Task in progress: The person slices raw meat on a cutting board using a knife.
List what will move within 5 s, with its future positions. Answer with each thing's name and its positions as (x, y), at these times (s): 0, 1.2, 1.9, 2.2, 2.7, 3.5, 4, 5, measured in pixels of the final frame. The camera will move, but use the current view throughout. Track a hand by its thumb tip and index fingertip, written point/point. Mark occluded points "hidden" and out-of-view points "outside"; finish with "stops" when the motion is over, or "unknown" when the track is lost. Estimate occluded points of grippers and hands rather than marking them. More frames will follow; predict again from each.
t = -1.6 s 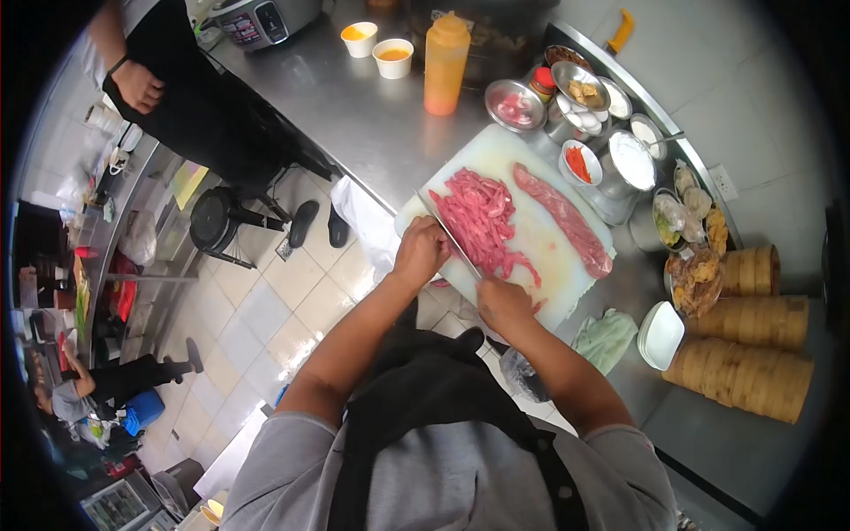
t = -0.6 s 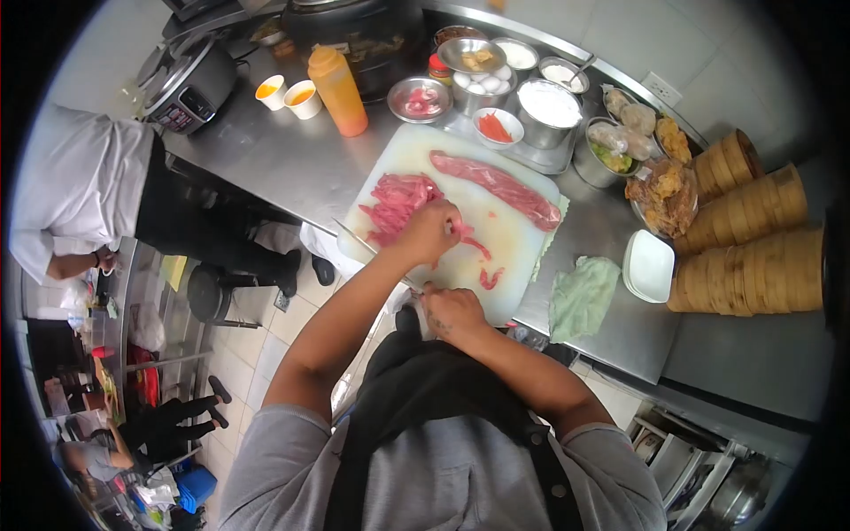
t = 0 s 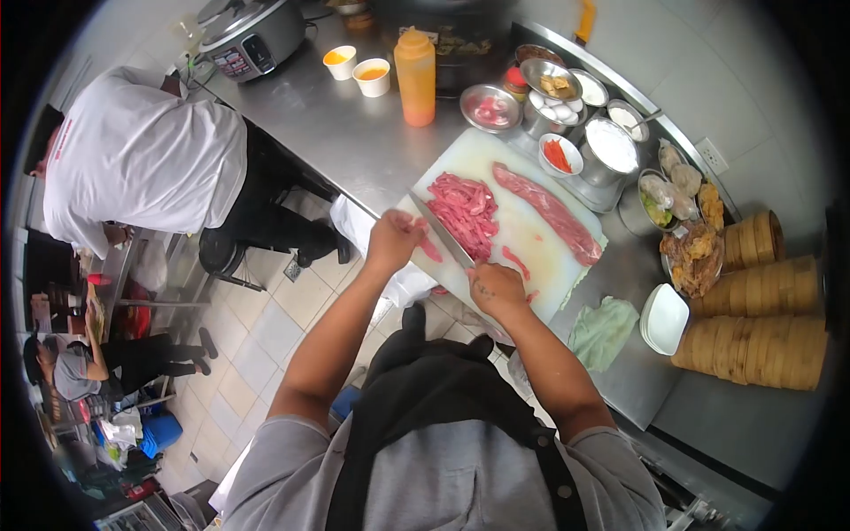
chef's knife with orange handle: (448, 239) (451, 242) (549, 288) (600, 324) (617, 328) (631, 329) (597, 336) (513, 241)
long whole piece of raw meat: (549, 211) (549, 211) (549, 211) (549, 211) (547, 207) (524, 220) (555, 146) (431, 208)
pile of sliced raw meat strips: (464, 212) (464, 212) (464, 212) (464, 212) (464, 212) (464, 212) (464, 212) (528, 213)
left hand: (426, 229)/(416, 224) (425, 249)/(424, 247) (526, 294)/(533, 256) (528, 317)/(541, 296) (581, 254)/(596, 240) (540, 241)/(557, 232) (582, 172)/(576, 142) (438, 171)/(427, 166)
right hand: (472, 273)/(478, 275) (474, 287)/(479, 283) (564, 327)/(578, 314) (601, 373)/(614, 368) (610, 379)/(623, 377) (623, 380)/(631, 380) (597, 384)/(604, 380) (521, 282)/(523, 281)

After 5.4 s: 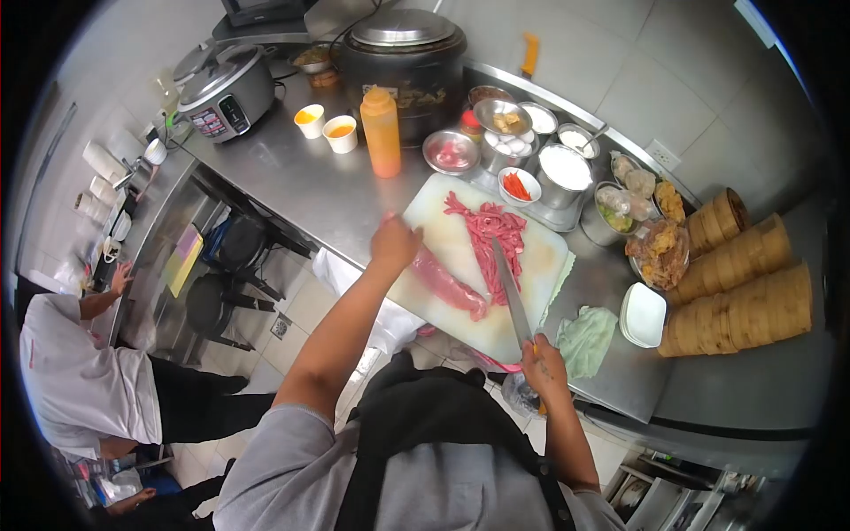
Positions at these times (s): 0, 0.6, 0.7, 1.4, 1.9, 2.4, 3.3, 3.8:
chef's knife with orange handle: (514, 300) (565, 335) (569, 333) (562, 279) (526, 305) (516, 302) (459, 299) (473, 300)
long whole piece of raw meat: (433, 272) (423, 268) (423, 268) (423, 268) (434, 279) (450, 285) (458, 283) (456, 275)
pile of sliced raw meat strips: (494, 243) (504, 261) (506, 262) (506, 268) (511, 256) stops
left hand: (421, 230)/(401, 226) (519, 226)/(511, 216) (525, 237)/(517, 228) (498, 235)/(496, 236) (394, 254)/(400, 233) (409, 287)/(409, 285) (410, 285)/(411, 273) (413, 277)/(409, 266)
right hand: (526, 345)/(532, 347) (563, 378)/(564, 391) (567, 375)/(567, 388) (577, 323)/(583, 324) (558, 339)/(563, 339) (533, 339)/(532, 355) (474, 320)/(475, 332) (494, 321)/(499, 331)

